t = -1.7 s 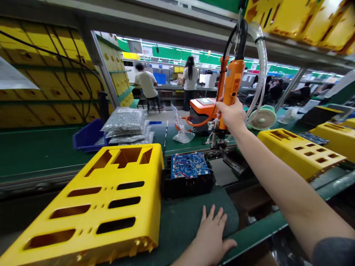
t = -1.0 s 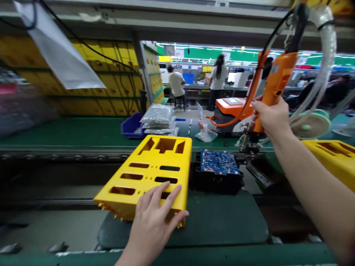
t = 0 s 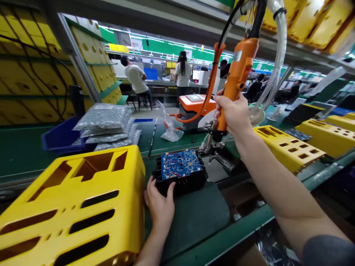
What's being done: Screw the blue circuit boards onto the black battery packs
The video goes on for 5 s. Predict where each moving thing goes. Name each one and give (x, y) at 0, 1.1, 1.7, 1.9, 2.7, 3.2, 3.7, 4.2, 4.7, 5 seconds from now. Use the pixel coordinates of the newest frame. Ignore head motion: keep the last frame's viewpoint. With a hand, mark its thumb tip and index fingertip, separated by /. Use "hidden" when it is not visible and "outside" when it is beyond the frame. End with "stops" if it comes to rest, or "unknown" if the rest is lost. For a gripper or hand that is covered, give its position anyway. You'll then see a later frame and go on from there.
orange electric screwdriver: (235, 83) (216, 82) (214, 85) (212, 86) (203, 83) (199, 85) (194, 64) (182, 80) (173, 82) (166, 83)
black battery pack with blue circuit board: (181, 171) (173, 171) stops
left hand: (172, 183)/(156, 176) (164, 184)/(151, 178) stops
right hand: (215, 98)/(221, 96) (197, 96)/(202, 97) (194, 103)/(200, 103) (194, 101)/(201, 101) (184, 96)/(191, 97) (179, 102)/(187, 103) (176, 79)/(185, 82) (159, 97)/(170, 98) (153, 101)/(162, 102) (148, 104)/(157, 104)

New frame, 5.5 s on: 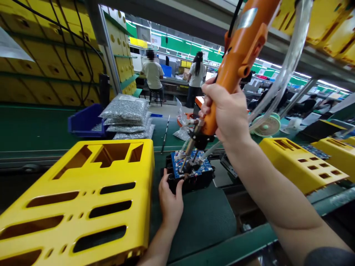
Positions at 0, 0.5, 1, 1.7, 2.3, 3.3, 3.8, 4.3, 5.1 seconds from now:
orange electric screwdriver: (234, 63) (207, 82) (203, 85) (236, 83) (233, 85) (238, 80) (232, 86) (234, 81) (226, 83)
right hand: (205, 83)/(213, 85) (183, 101)/(192, 102) (181, 101)/(190, 101) (216, 94)/(223, 94) (214, 98)/(220, 97) (220, 91)/(226, 89) (216, 97)/(222, 95) (218, 91)/(225, 89) (208, 95)/(214, 93)

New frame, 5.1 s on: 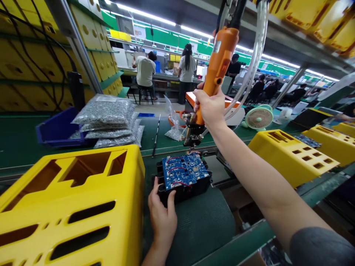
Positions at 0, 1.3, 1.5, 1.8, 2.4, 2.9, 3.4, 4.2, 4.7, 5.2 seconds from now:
orange electric screwdriver: (215, 75) (217, 72) (214, 78) (213, 76) (205, 74) (203, 76) (203, 78) (215, 51) (212, 54) (198, 74)
right hand: (195, 91)/(202, 88) (196, 87)/(202, 85) (195, 92)/(202, 90) (194, 92)/(200, 91) (189, 91)/(191, 92) (185, 92)/(191, 93) (187, 95)/(191, 95) (193, 66)/(201, 67) (193, 71)/(200, 71) (178, 91)/(187, 91)

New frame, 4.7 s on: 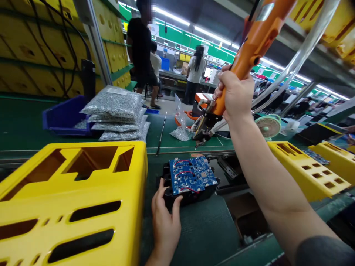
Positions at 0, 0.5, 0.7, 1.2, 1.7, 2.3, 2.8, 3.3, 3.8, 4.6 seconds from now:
orange electric screwdriver: (246, 56) (234, 73) (232, 75) (224, 76) (247, 56) (219, 77) (211, 73) (203, 70) (199, 77) (203, 69)
right hand: (221, 71)/(228, 73) (206, 92)/(214, 93) (204, 94)/(211, 94) (194, 98)/(203, 100) (220, 72)/(227, 71) (195, 91)/(203, 88) unknown

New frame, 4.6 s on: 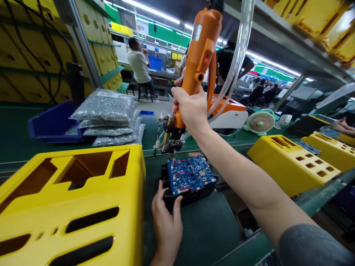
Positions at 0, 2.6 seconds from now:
orange electric screwdriver: (194, 68) (227, 55)

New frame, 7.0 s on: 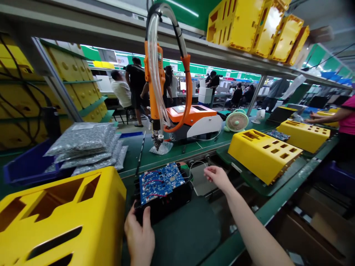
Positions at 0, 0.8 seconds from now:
right hand: (204, 171)/(203, 172) (192, 184)/(192, 181)

